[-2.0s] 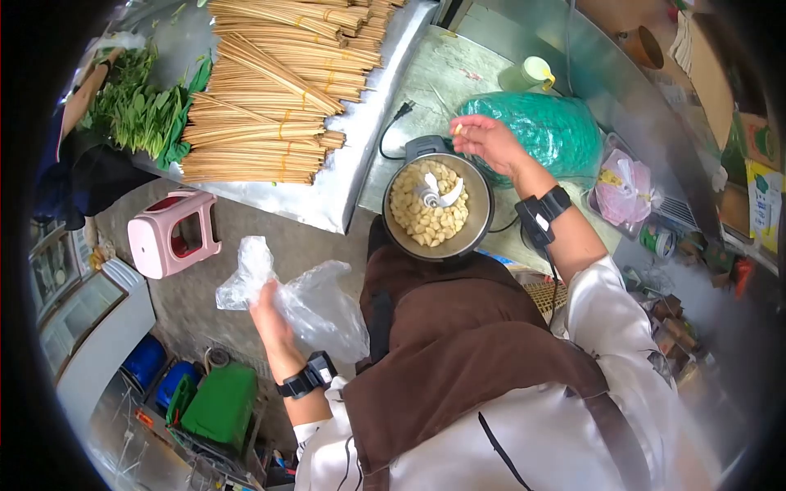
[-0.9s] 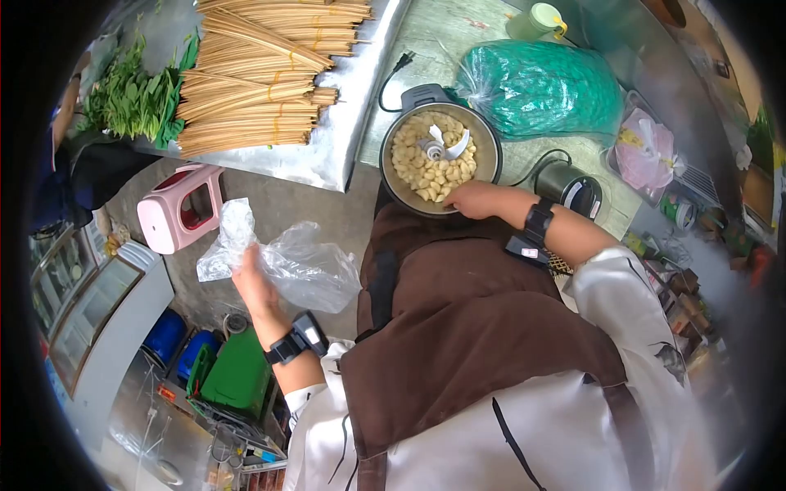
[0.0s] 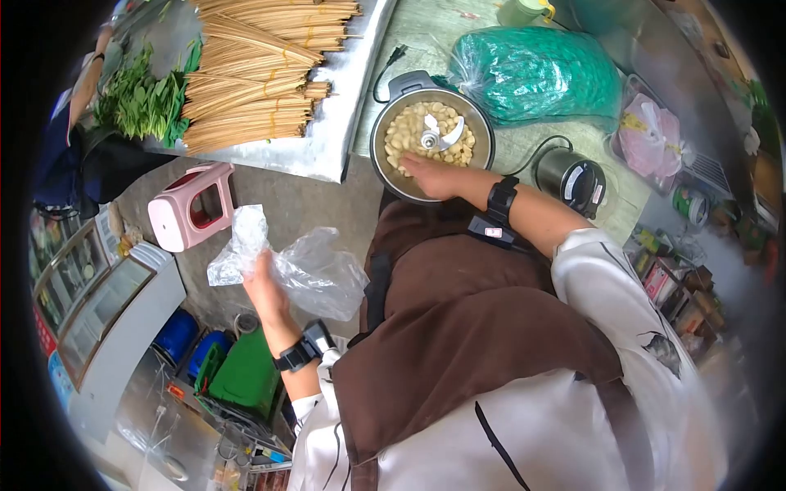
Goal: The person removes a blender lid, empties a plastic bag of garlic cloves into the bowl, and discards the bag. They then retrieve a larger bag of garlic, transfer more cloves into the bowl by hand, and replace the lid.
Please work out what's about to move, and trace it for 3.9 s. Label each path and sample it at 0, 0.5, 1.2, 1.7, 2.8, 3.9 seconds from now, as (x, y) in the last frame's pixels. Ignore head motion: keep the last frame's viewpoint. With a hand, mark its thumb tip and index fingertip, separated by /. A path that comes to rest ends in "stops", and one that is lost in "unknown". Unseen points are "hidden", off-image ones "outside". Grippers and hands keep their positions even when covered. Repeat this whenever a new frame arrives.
clear plastic bag: (289, 265) (296, 221) (350, 246) (350, 278) (373, 146) (538, 258)
left hand: (264, 252)/(257, 240) (239, 219)/(247, 204) (364, 273)/(344, 245) (349, 282)/(348, 263) (364, 157)/(361, 119) (498, 156)/(496, 142)
right hand: (421, 177)/(398, 155) (398, 239)/(378, 152) (357, 277)/(347, 250) (380, 280)/(335, 233) (384, 170)/(373, 102) (539, 272)/(552, 267)

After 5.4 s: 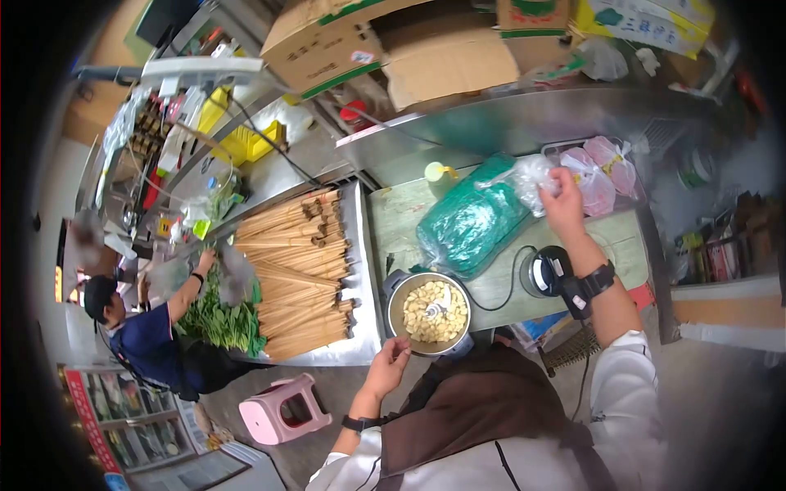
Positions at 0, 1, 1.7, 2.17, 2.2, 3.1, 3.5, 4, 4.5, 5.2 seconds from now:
clear plastic bag: (533, 182) (367, 191) (351, 218) (340, 237) (334, 243) (289, 434) outside outside hidden hidden
left hand: (408, 352)/(405, 341) (366, 393)/(364, 390) (382, 416)/(381, 415) (340, 353)/(334, 345) (338, 343)/(331, 334) (294, 445)/(280, 436) outside outside outside outside
right hand: (540, 190)/(549, 177) (374, 202)/(370, 195) (368, 185)/(364, 179) (348, 230)/(340, 220) (344, 235)/(335, 226) (291, 432)/(284, 414) outside outside unknown

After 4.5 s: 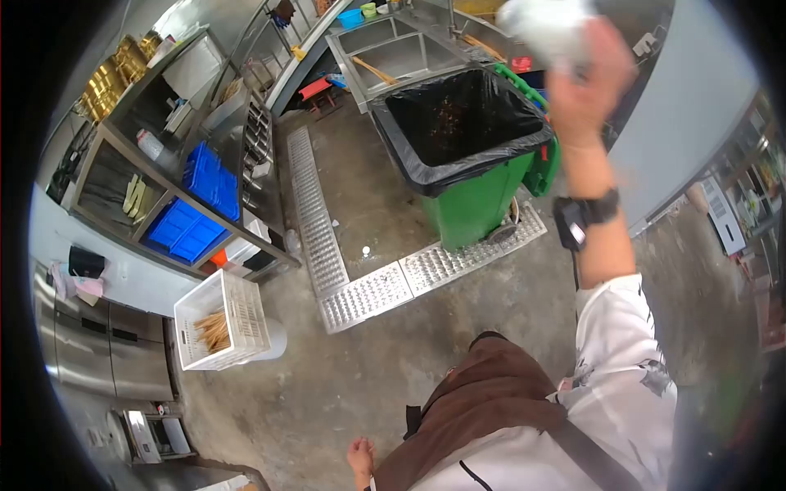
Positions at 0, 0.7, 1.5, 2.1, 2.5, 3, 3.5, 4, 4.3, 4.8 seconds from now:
left hand: (363, 440)/(362, 438) (392, 404)/(384, 407) outside outside outside outside outside outside outside outside
right hand: (565, 57)/(588, 25) (377, 253)/(373, 259) outside outside outside outside outside outside (261, 481)/(273, 482) outside

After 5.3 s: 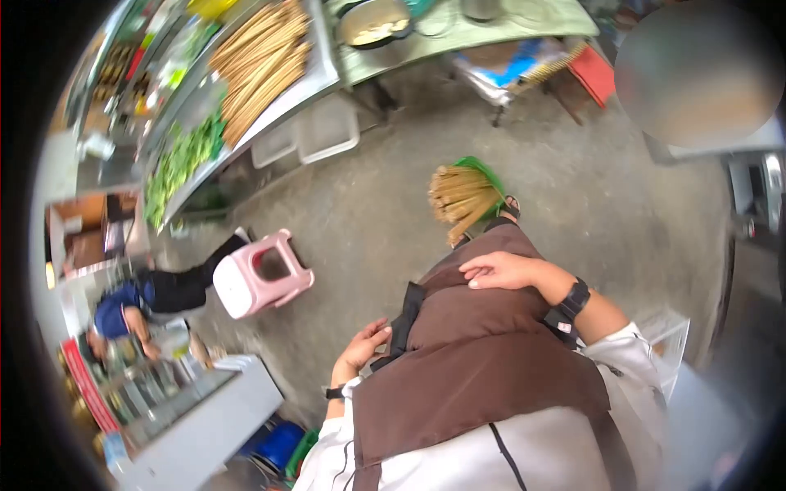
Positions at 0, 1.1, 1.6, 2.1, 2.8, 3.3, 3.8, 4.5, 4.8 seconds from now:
steel blender bowl with garlic: (375, 23) (375, 23) (375, 23) (375, 23) (367, 42) (368, 45) (368, 39) (363, 30) (363, 30)
left hand: (386, 329)/(386, 321) (370, 238)/(369, 239) (370, 77)/(361, 84) (353, 47)/(347, 59) (355, 63)/(352, 68) (353, 66)/(354, 70) (352, 60)/(351, 63) (344, 50)/(348, 59) (349, 57)/(352, 66)
right hand: (473, 286)/(463, 271) (486, 178)/(476, 179) (500, 22)/(494, 23) outside (375, 4)/(369, 6) (378, 4)/(371, 6) outside (377, 1)/(362, 0) (375, 6)/(374, 9)

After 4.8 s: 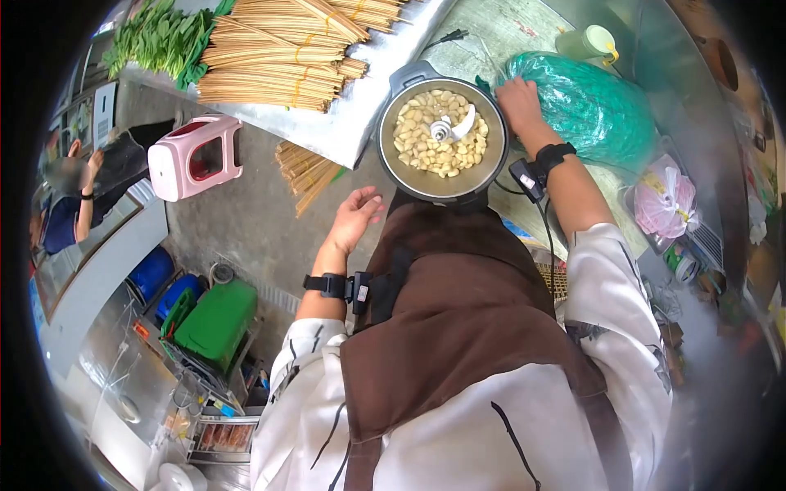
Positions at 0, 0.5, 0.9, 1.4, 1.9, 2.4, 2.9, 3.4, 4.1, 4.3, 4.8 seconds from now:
large green plastic bag: (580, 108) (604, 118) (650, 150) (599, 107) (543, 75) (619, 84) (600, 86) (600, 85) (591, 96) (598, 98) (605, 96)
steel blender bowl with garlic: (442, 137) (442, 137) (440, 138) (440, 140) (453, 90) stops
white plastic tie string: (490, 59) (584, 139) (674, 306) (683, 300) (585, 263) (623, 202) (644, 161) (682, 170) (722, 163) (743, 166) (695, 161)
left hand: (377, 198)/(376, 190) (390, 184)/(383, 174) (394, 174)/(390, 169) (400, 174)/(396, 171) (582, 168)/(613, 48) (692, 170)/(708, 152) (670, 132)/(694, 143) (672, 140)/(696, 149) (669, 139)/(694, 125) (683, 147)/(706, 140) (678, 136)/(704, 138)
right hand: (505, 98)/(502, 93) (631, 113)/(626, 101) (747, 211)/(742, 213) (759, 193)/(746, 163) (666, 111)/(670, 88) (749, 205)/(746, 169) (662, 299)/(669, 281) (696, 166)/(697, 176) (772, 274)/(764, 281) (783, 290)/(782, 285) (692, 199)/(700, 175)

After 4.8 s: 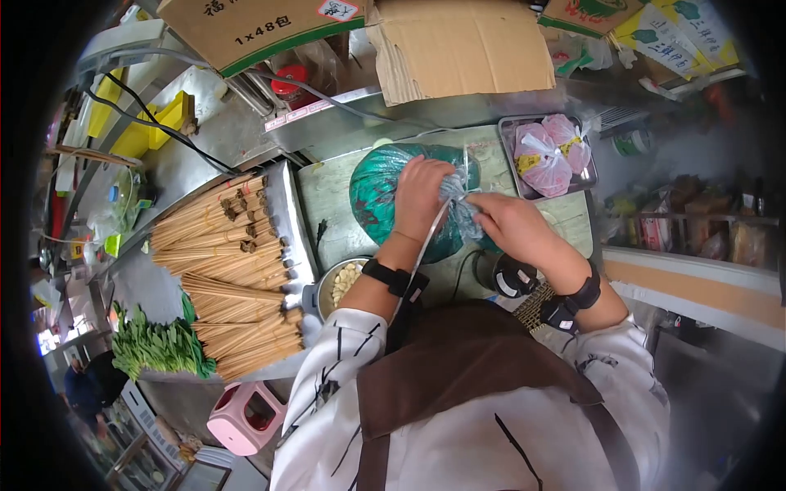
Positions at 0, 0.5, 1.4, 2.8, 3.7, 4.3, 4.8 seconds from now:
large green plastic bag: (411, 199) (409, 191) (434, 196) (446, 182) (397, 162) (440, 218) (436, 200)
pale green bottle with yellow nozzle: (382, 144) (382, 144) (382, 144) (382, 144) (382, 144) (382, 144) (329, 175)
left hand: (443, 190)/(452, 170) (450, 185)/(456, 171) (453, 175)/(439, 154) (460, 238)/(460, 235) (354, 198)/(369, 214) (328, 197)/(312, 206) (326, 170)/(303, 196)
right hand: (483, 216)/(471, 198) (471, 200)/(469, 199) (467, 180)/(468, 155) (547, 155)/(559, 142) (476, 99)/(461, 94) (525, 201)/(517, 198) (532, 184)/(525, 179)

